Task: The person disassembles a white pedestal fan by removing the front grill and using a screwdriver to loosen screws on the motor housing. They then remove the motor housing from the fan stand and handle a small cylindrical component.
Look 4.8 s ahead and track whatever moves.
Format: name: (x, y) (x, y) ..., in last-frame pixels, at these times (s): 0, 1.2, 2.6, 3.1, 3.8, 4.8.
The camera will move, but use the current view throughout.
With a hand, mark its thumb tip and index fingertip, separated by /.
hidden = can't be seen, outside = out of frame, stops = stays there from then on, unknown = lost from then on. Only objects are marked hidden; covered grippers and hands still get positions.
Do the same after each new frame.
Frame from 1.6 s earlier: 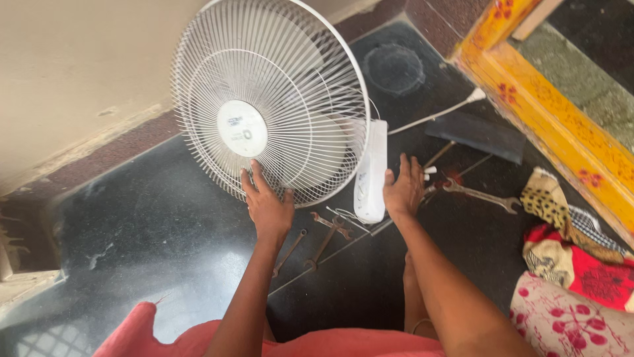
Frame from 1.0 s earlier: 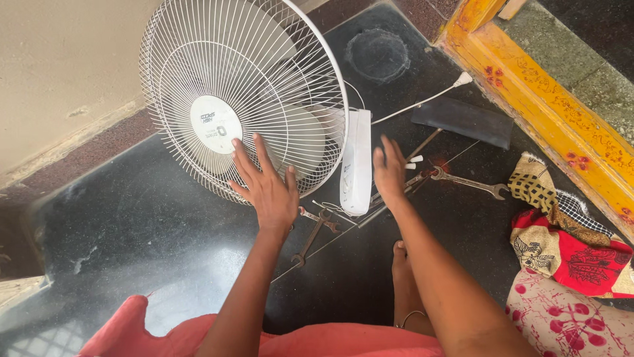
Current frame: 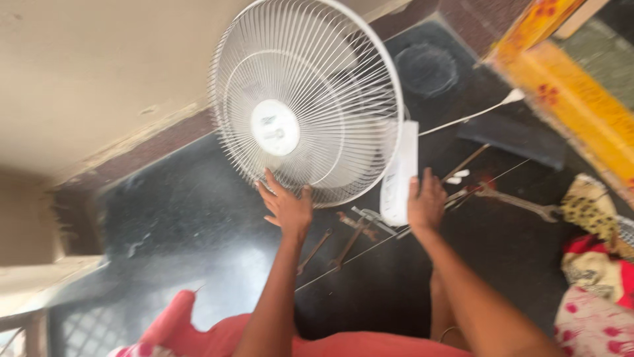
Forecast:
white electric fan: (319, 115) (319, 115) (259, 159) (267, 147) (259, 140) (245, 139)
black-handled screwdriver: hidden (454, 211) (306, 99) (411, 173) (381, 209) hidden
left hand: (309, 188)/(263, 169) (340, 212)/(337, 210) (217, 170)/(210, 158) (371, 244)/(371, 215) (333, 233)/(319, 207) (284, 252)/(282, 227)
right hand: (413, 179)/(428, 166) (444, 212)/(468, 208) (292, 106)/(301, 79) (402, 176)/(404, 179) (391, 229)/(382, 225) (317, 226)/(316, 232)

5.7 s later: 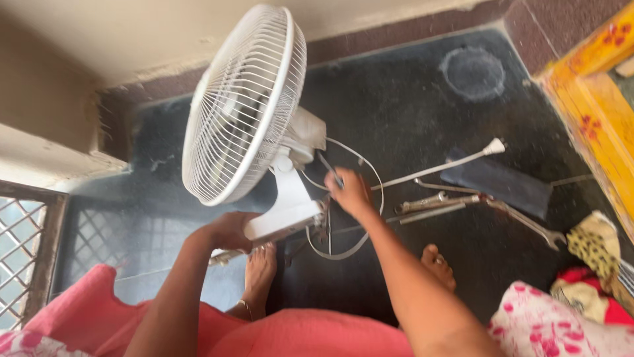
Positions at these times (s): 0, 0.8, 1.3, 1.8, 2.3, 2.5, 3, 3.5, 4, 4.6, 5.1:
white electric fan: (262, 129) (258, 142) (255, 140) (259, 162) (279, 156) (291, 150) (309, 135) (321, 135) (325, 146) (300, 154) (307, 144)
black-handled screwdriver: (334, 175) (325, 159) (338, 147) (373, 116) (402, 83) (420, 65) (417, 52) (413, 39) (410, 27) (341, 195) (318, 189)
left hand: (246, 253)/(265, 218) (307, 194)/(289, 186) (295, 201)/(265, 187) (247, 241)/(234, 222) (259, 238)/(260, 210) (273, 239)/(279, 213) (294, 229)/(300, 202) (303, 225)/(311, 207) (310, 192)/(322, 198) (271, 170)/(291, 184) (271, 180)/(267, 191)
right hand: (327, 181)/(329, 184) (310, 155)/(317, 137) (324, 142)/(329, 127) (362, 102)/(365, 85) (387, 73)/(380, 62) (400, 55)/(391, 48) (399, 29)/(401, 21) (384, 31)/(386, 20) (384, 34)/(390, 11) (323, 192)/(323, 191) (309, 183)/(300, 177)

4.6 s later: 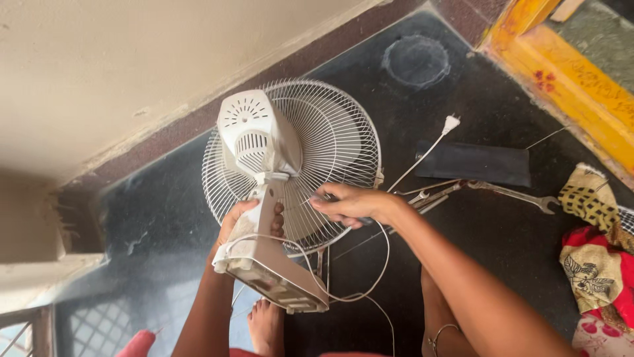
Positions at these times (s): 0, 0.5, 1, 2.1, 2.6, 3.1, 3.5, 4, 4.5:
white electric fan: (279, 174) (285, 162) stops
black-handled screwdriver: (332, 202) (308, 202) (296, 193) (300, 199) (298, 202) (288, 202) (299, 206) (285, 198) (287, 192)
left hand: (255, 198)/(279, 206) (259, 208)/(259, 219) (255, 219)/(243, 190) stops
right hand: (313, 205)/(313, 203) (297, 200)/(287, 197) (283, 199)/(273, 187) (286, 200)/(274, 206) (284, 205)/(276, 211) (292, 210)/(280, 197) (282, 197)/(271, 211) (277, 198)/(295, 212) (292, 193)/(303, 190)

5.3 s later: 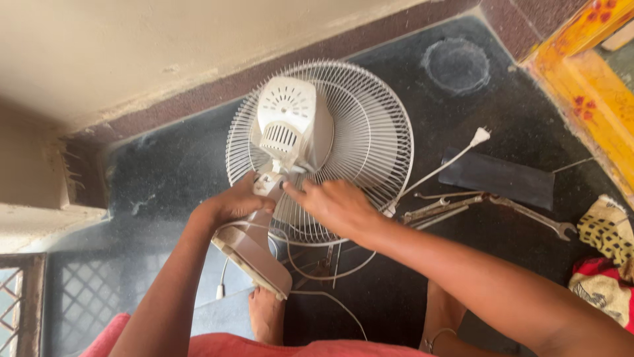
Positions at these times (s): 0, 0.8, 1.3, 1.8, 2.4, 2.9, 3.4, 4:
black-handled screwdriver: (303, 189) (314, 199) (321, 204) (306, 196) (331, 193) (321, 202) (318, 200) (316, 195)
right hand: (318, 201)/(289, 182) (302, 203)/(287, 175) (312, 205)/(292, 190) (316, 204)/(291, 185) (325, 191)/(317, 189) (315, 197)/(301, 200) (316, 196)/(301, 200) (311, 198)/(304, 193)

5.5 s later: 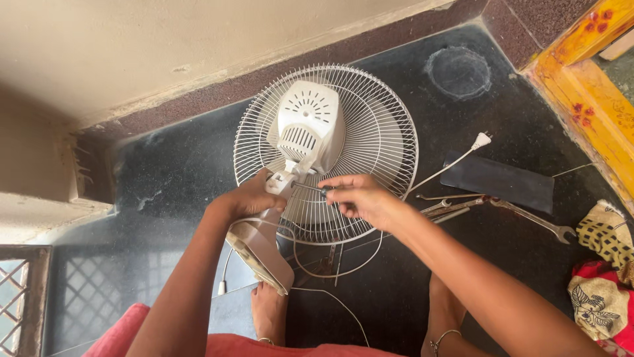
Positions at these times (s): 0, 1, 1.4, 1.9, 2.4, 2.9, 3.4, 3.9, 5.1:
black-handled screwdriver: (328, 192) (325, 195) (317, 195) (321, 200) (324, 197) (327, 206) (327, 199) (317, 191) (320, 183)
right hand: (329, 199)/(320, 187) (322, 195)/(331, 199) (326, 206)/(315, 195) (312, 191)/(316, 188) (324, 206)/(313, 190) (325, 199)/(312, 193) (324, 204)/(319, 190) (322, 207)/(317, 190) (338, 194)/(318, 187)

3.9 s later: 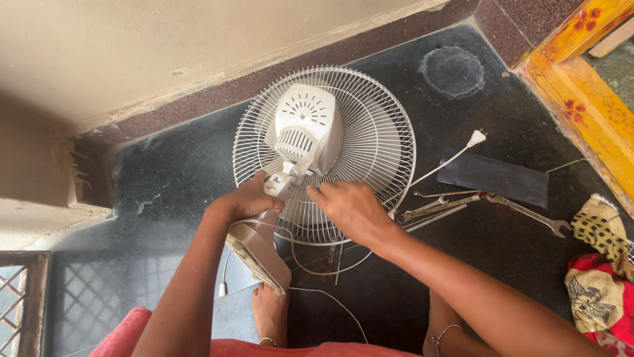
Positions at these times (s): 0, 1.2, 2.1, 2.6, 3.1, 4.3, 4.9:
black-handled screwdriver: (316, 189) (319, 182) (324, 199) (313, 193) (323, 207) (323, 200) (324, 198)
right hand: (322, 205)/(316, 188) (337, 192)/(317, 186) (317, 209)/(311, 194) (328, 205)/(308, 190) (322, 202)/(313, 195) (314, 207)/(309, 195) (313, 205)/(308, 192)

